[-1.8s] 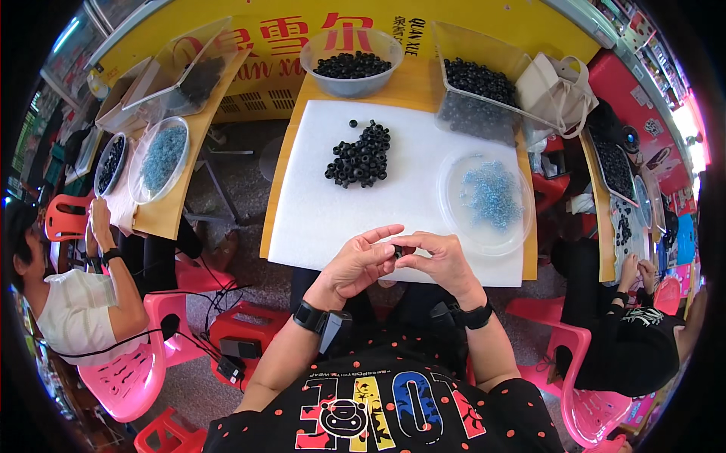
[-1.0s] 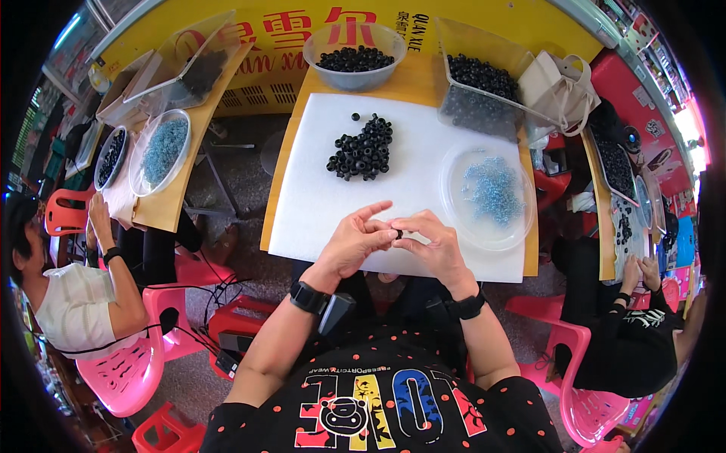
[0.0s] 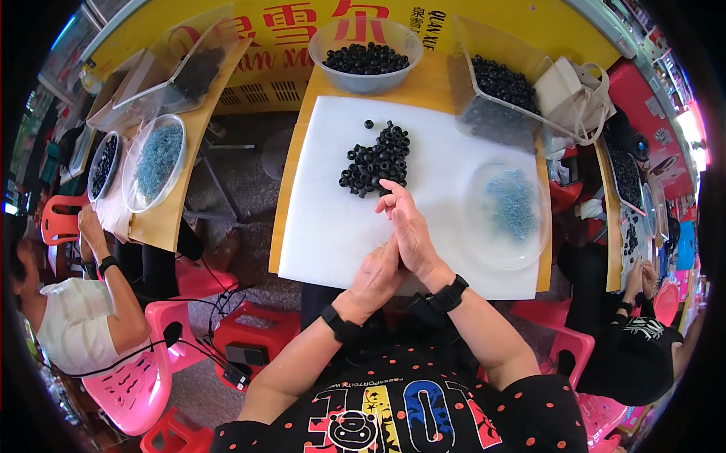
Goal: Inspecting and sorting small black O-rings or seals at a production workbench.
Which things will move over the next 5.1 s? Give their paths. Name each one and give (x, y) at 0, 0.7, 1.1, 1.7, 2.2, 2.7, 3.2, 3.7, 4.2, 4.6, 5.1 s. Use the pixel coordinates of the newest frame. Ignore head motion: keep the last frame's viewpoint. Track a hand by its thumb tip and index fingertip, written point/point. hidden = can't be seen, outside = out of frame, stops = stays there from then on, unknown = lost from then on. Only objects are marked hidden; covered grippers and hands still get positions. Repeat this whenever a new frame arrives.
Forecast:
black plastic ring: (369, 123) (369, 123) (369, 123) (361, 124) (424, 245) (440, 252) (414, 250) (389, 247) (384, 242) (412, 249) (421, 257)
small black insert: hidden hidden hidden hidden hidden hidden hidden hidden (414, 217) (435, 246) (429, 256)
left hand: (402, 261)/(406, 234) (408, 240)/(386, 208) (373, 175)/(376, 175) (363, 132)/(359, 123) (412, 247)/(418, 233) (428, 259)/(433, 240) (419, 255)/(426, 237) (381, 251)/(388, 236) (377, 245)/(383, 231) (401, 252)/(407, 237) (410, 259)/(419, 241)
right hand: (396, 205)/(382, 185) (417, 253)/(412, 234) (532, 86)/(539, 70) (523, 230)/(523, 223) (486, 218)/(488, 214) (459, 254)/(455, 245) (437, 266)/(434, 250) (394, 200)/(393, 190) (418, 223)/(410, 213) (441, 252)/(435, 241) (437, 262)/(433, 249)

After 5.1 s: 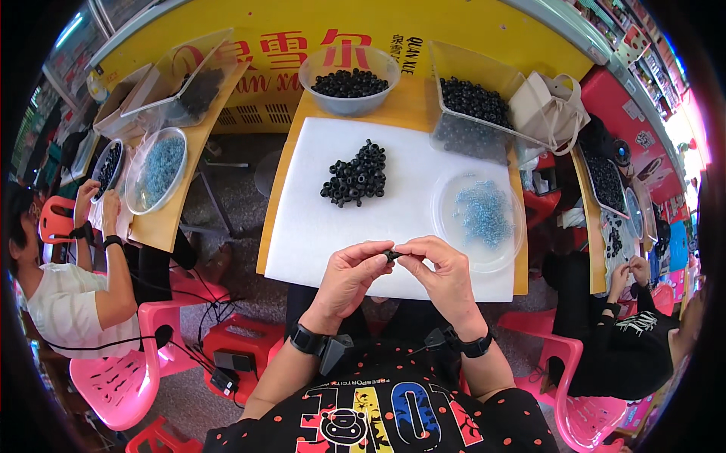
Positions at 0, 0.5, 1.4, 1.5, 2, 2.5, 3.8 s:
black plastic ring: (389, 255) (389, 257) (390, 258) (390, 262) (396, 276) (384, 247) (374, 238)
left hand: (381, 259)/(390, 243) (382, 259)/(389, 240) (382, 259)/(388, 247) (384, 262)/(390, 245) (386, 275)/(401, 251) (386, 252)/(372, 215) (374, 243)/(355, 219)
right hand: (404, 261)/(400, 248) (399, 266)/(399, 256) (395, 270)/(400, 260) (394, 274)/(396, 259) (391, 286)/(387, 267) (390, 257)/(391, 241) (396, 234)/(393, 221)

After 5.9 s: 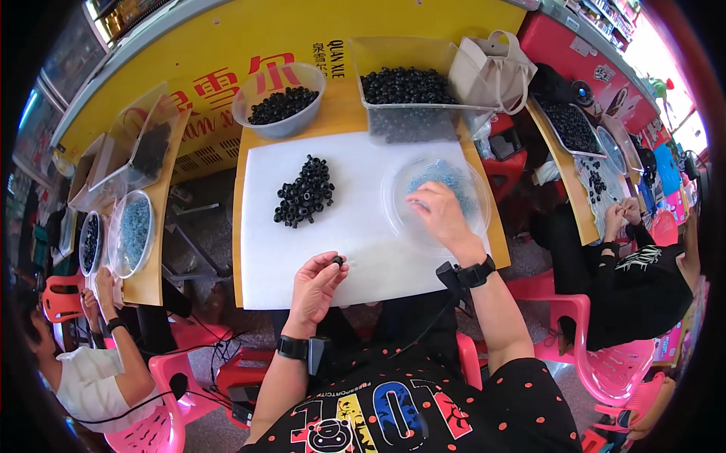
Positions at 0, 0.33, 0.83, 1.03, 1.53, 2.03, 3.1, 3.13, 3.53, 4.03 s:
black plastic ring: (338, 260) (338, 262) (337, 261) (335, 262) (335, 262) (345, 258) (334, 254) (333, 254) (324, 257) (337, 254)
small black insert: hidden hidden hidden hidden hidden hidden hidden hidden (334, 203) (349, 250)
left hand: (334, 265)/(333, 255) (333, 266)/(334, 255) (331, 266)/(332, 254) (330, 267)/(331, 255) (329, 267)/(331, 255) (337, 262)/(340, 251) (331, 262)/(328, 248) (330, 262)/(327, 248) (319, 265)/(318, 251) (332, 262)/(332, 249)
right hand: (414, 209)/(412, 205) (423, 210)/(421, 208) (432, 226)/(430, 222) (435, 217)/(435, 211) (424, 242)/(421, 238) (430, 242)/(429, 239) (348, 229)/(343, 219) (346, 223)/(341, 214) (338, 207)/(335, 200) (356, 257)/(349, 246)

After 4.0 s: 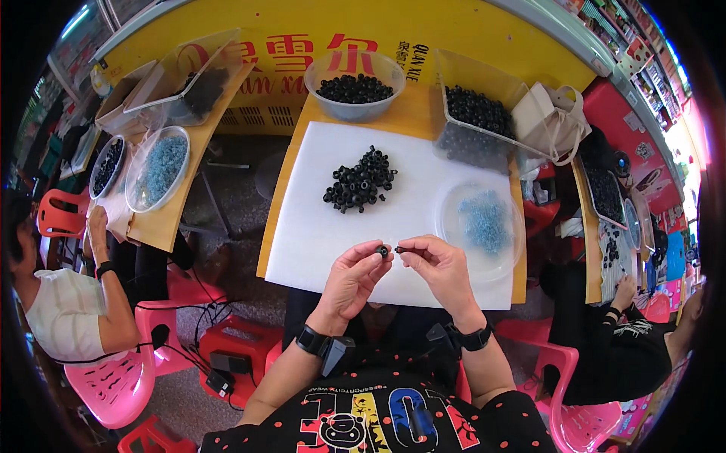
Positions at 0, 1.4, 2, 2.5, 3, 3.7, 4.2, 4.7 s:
black plastic ring: (382, 250) (387, 256) (388, 272) (395, 283) (388, 274) hidden hidden hidden
left hand: (376, 256)/(378, 243) (378, 259)/(385, 246) (382, 269)/(388, 247) (387, 283)/(394, 255) (383, 272)/(387, 251) (378, 260)/(372, 225) (374, 264)/(374, 243) (377, 262)/(373, 240)
right hand: (405, 258)/(401, 245) (398, 265)/(396, 254) (394, 279)/(393, 265) (394, 293)/(389, 273) (389, 284)/(384, 265) (361, 212)/(359, 193) (354, 214)/(341, 203) (356, 210)/(339, 216)

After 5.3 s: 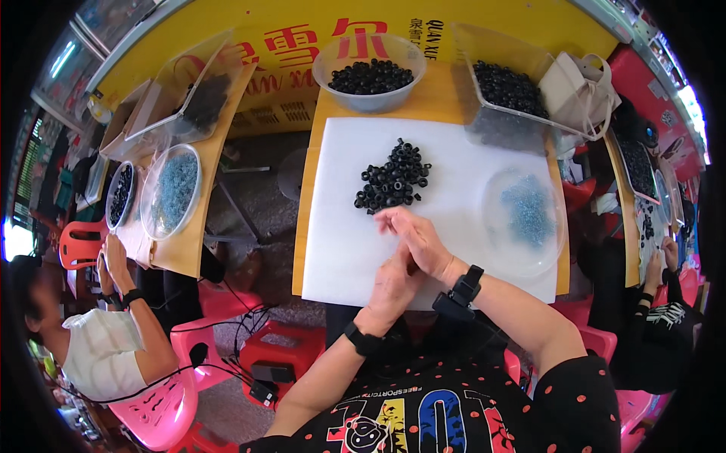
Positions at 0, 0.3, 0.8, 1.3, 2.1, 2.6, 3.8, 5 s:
black plastic ring: hidden hidden hidden hidden (440, 265) hidden (451, 263) (419, 253)
left hand: (422, 267)/(410, 238) (411, 254)/(394, 228) (357, 203)/(347, 195) (367, 232)/(367, 224) (436, 266)/(442, 255) (454, 255)/(458, 248) (444, 270)/(445, 254) (410, 260)/(412, 247)
right hand: (397, 216)/(384, 216) (421, 258)/(414, 241) (544, 100)/(549, 83) (507, 240)/(506, 235) (503, 245)/(499, 236) (511, 227)/(503, 218) (463, 272)/(462, 260) (445, 244)/(439, 236)

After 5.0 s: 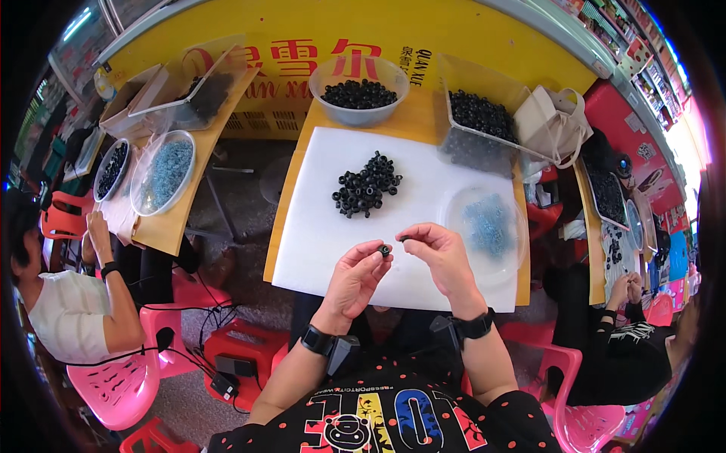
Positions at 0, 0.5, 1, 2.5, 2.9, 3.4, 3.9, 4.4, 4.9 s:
black plastic ring: (385, 249) (393, 256) (393, 262) (391, 259) (395, 254) (401, 248) (408, 240) hidden hidden
small black insert: (404, 238) (402, 256) hidden hidden hidden hidden hidden hidden hidden
left hand: (376, 254)/(379, 243) (385, 261)/(388, 248) (384, 264)/(387, 251) (391, 264)/(386, 227) (385, 266)/(377, 229) (387, 272)/(383, 240) (395, 266)/(388, 240) outside (321, 221)/(361, 229)
right hand: (408, 242)/(403, 234) (406, 263)/(404, 250) (402, 272)/(402, 264) (396, 263)/(394, 243) (372, 207)/(364, 192) (372, 217)/(361, 208) (411, 246)/(411, 227) (432, 180)/(431, 163) (400, 189)/(396, 177)

